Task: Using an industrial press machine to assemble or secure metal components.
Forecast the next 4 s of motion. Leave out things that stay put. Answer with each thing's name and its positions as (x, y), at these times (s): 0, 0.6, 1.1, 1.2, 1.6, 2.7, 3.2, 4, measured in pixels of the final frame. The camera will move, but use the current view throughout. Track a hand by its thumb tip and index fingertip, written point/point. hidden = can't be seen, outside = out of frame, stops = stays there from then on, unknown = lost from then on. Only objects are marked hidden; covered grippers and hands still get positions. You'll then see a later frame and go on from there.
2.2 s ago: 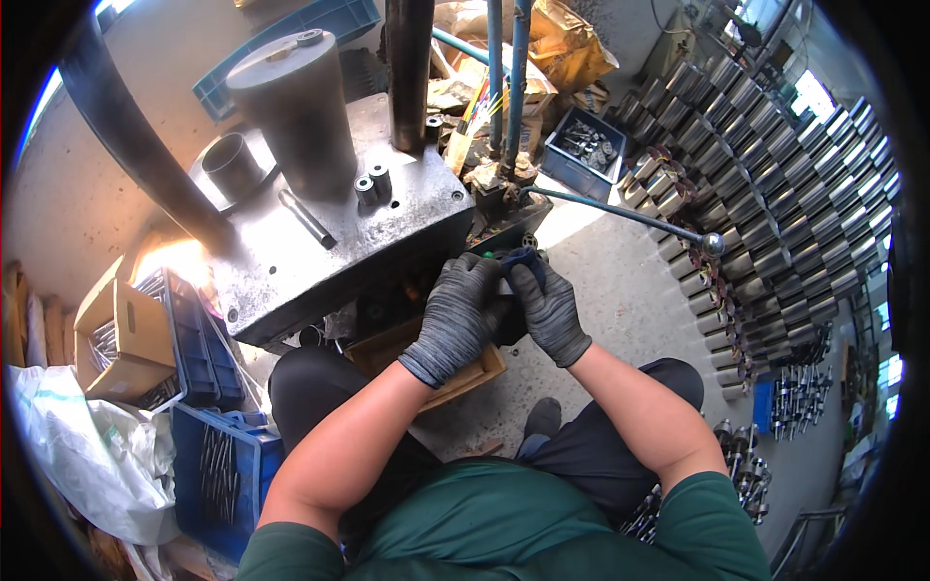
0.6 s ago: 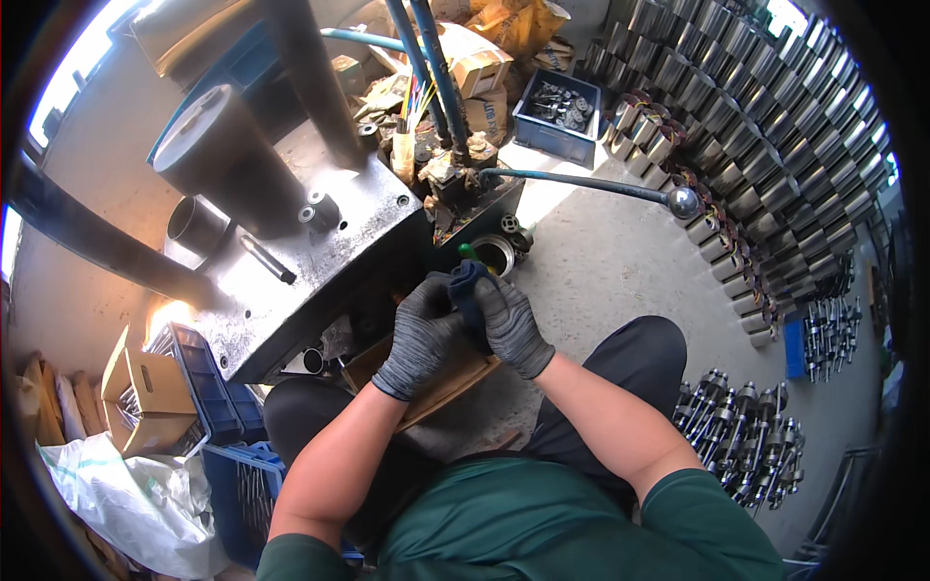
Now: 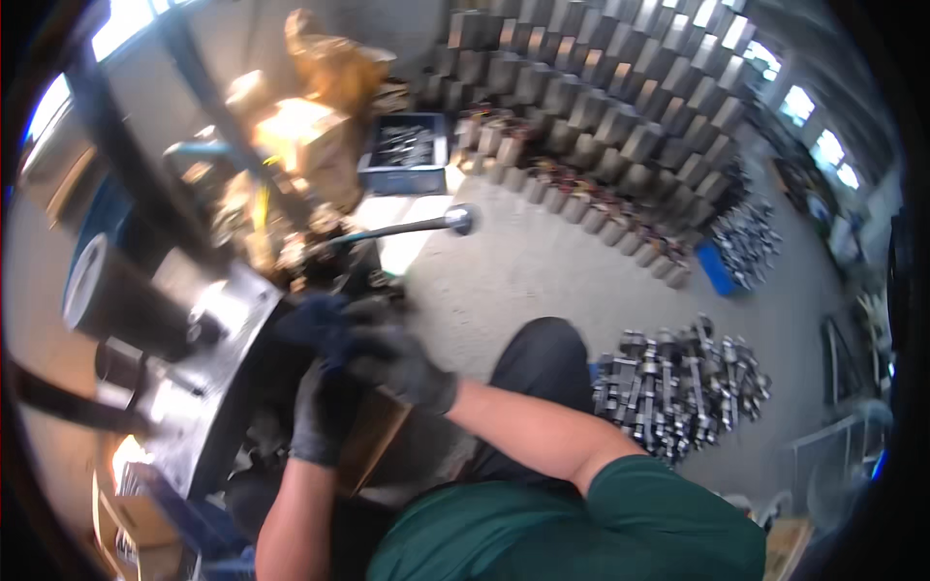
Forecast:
dark blue cloth: (320, 328) hidden hidden hidden hidden hidden hidden (379, 345)
left hand: (326, 363)/(344, 342) (333, 344)/(352, 328) (353, 353)/(369, 334) (364, 368)/(371, 343) (345, 347)/(336, 338) (308, 331)/(328, 319) (320, 345)/(322, 328) (343, 367)/(337, 349)
right hand: (350, 366)/(340, 336) (341, 299)/(342, 314) (346, 292)/(346, 300) (356, 302)/(357, 303) (347, 323)/(338, 307) (344, 338)/(349, 331) (349, 317)/(343, 312) (368, 323)/(358, 312)

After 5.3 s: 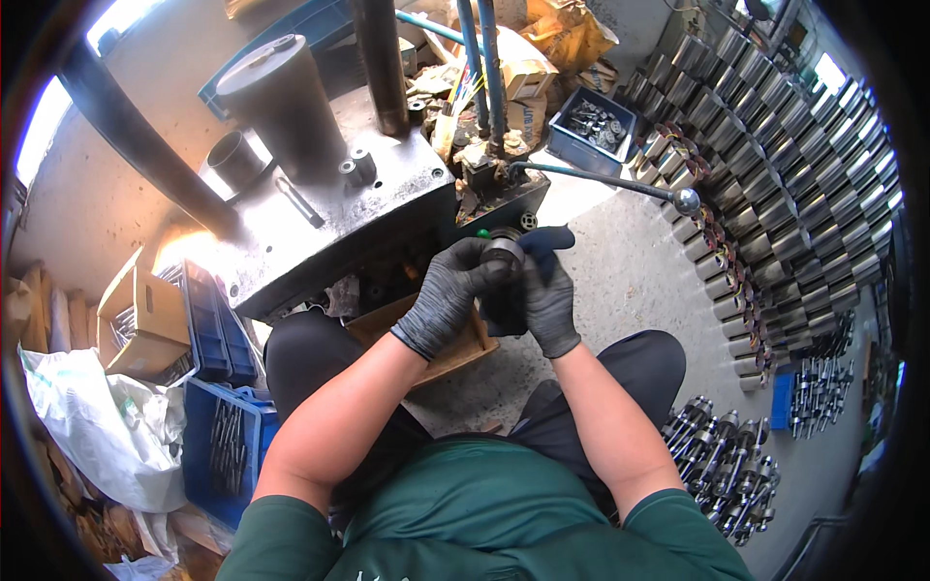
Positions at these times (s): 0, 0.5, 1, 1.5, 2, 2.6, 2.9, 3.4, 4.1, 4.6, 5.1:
round metal rotor core with holes: (501, 257) (476, 253) (428, 267) (426, 267) (444, 271) (412, 251) (379, 246) (346, 213) (347, 211) (336, 184) (345, 211)
dark blue cloth: (529, 269) (525, 244) (488, 228) stops
left hand: (506, 271)/(500, 256) (465, 249)/(485, 252) (421, 264)/(429, 263) (429, 272)/(420, 270) (446, 278)/(432, 270) (395, 251)/(412, 249) (384, 249)/(374, 236) (317, 210)/(306, 190) (357, 212)/(345, 183) (342, 187)/(326, 160) (342, 207)/(335, 179)
right hand: (523, 262)/(522, 244) (518, 249)/(523, 230) (491, 216)/(508, 193) (450, 272)/(453, 256) (466, 265)/(467, 256) (550, 256)/(554, 248) (519, 282)/(520, 269) (492, 284)/(487, 279) (490, 288)/(496, 279) (481, 304)/(484, 291) (478, 307)/(480, 292)

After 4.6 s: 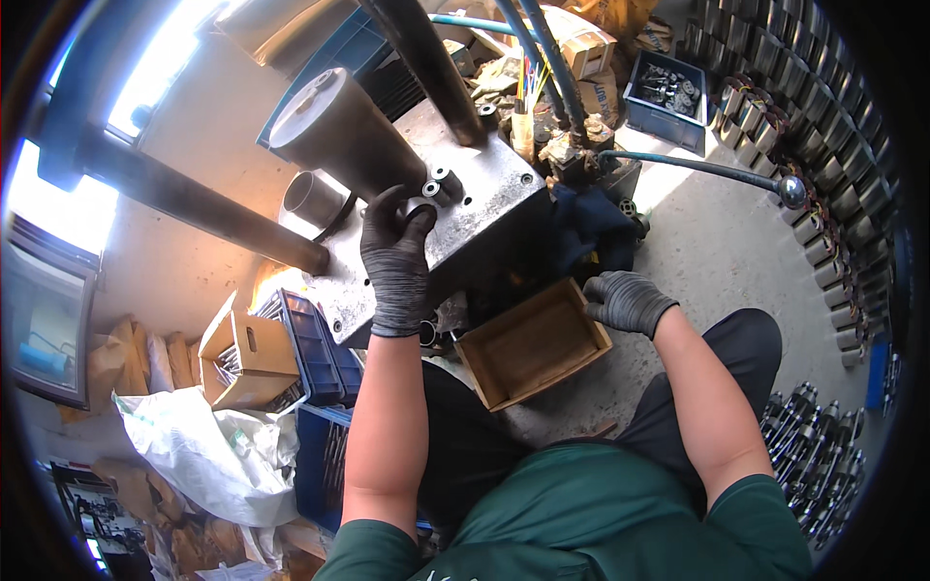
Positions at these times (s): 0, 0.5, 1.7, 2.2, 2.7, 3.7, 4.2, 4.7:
round metal rotor core with holes: (420, 212) (436, 235) hidden hidden hidden (501, 231) (569, 255) hidden
dark blue cloth: (589, 228) (589, 228) (589, 228) (589, 228) (589, 228) (601, 212) (589, 215) (552, 262)
left hand: (427, 214)/(404, 189) (432, 231)/(419, 204) unknown
right hand: (589, 307)/(591, 292) (586, 311)/(587, 294) (553, 285)/(555, 269) (567, 260)/(570, 216) (563, 260)/(560, 237) (616, 206)/(607, 189) (593, 228)/(578, 219) (575, 261)/(573, 235)

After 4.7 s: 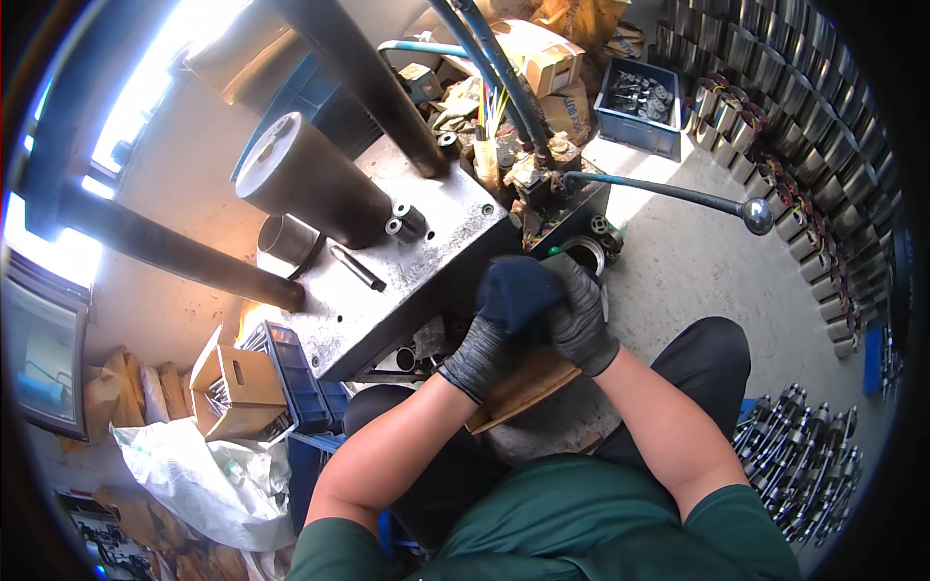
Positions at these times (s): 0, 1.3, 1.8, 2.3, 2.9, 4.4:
round metal rotor core with holes: hidden (347, 308) (365, 297) (320, 291) (236, 173) (254, 157)
dark blue cloth: (517, 293) (567, 244) (566, 254) stops
left hand: (543, 303)/(544, 279) (351, 311)/(337, 287) (367, 292)/(359, 284) (330, 293)/(299, 278) (244, 166)/(229, 160) (298, 404)/(298, 402)
right hand: (537, 294)/(536, 266) (571, 195)/(552, 166) (595, 277)/(596, 267) (596, 305)/(588, 287) (681, 229)/(652, 165) (691, 190)/(683, 191)

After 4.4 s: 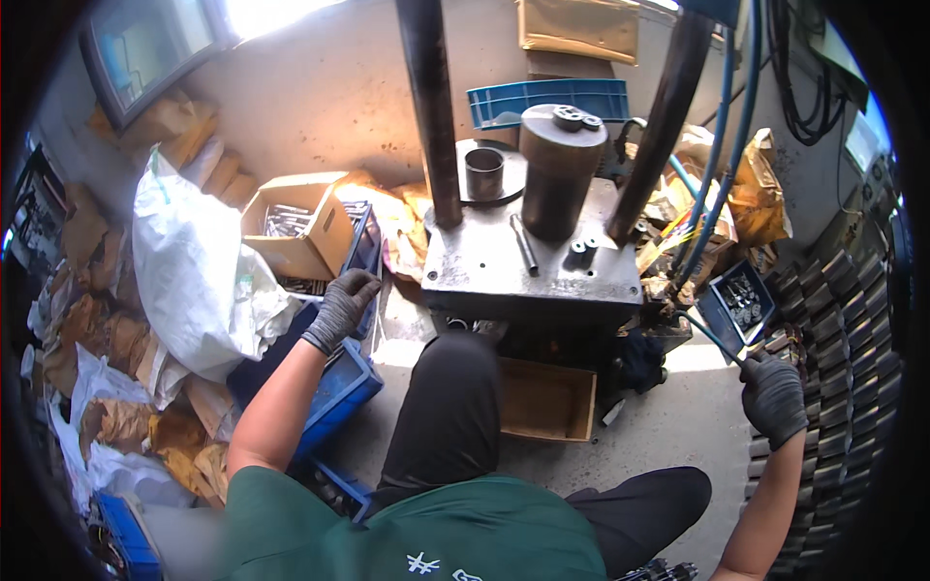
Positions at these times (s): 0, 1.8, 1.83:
left hand: (377, 286)/(375, 285) (309, 386)/(300, 372) (313, 385)/(305, 370)
right hand: (754, 379)/(750, 376) (589, 359)/(590, 348) (595, 348)/(597, 336)

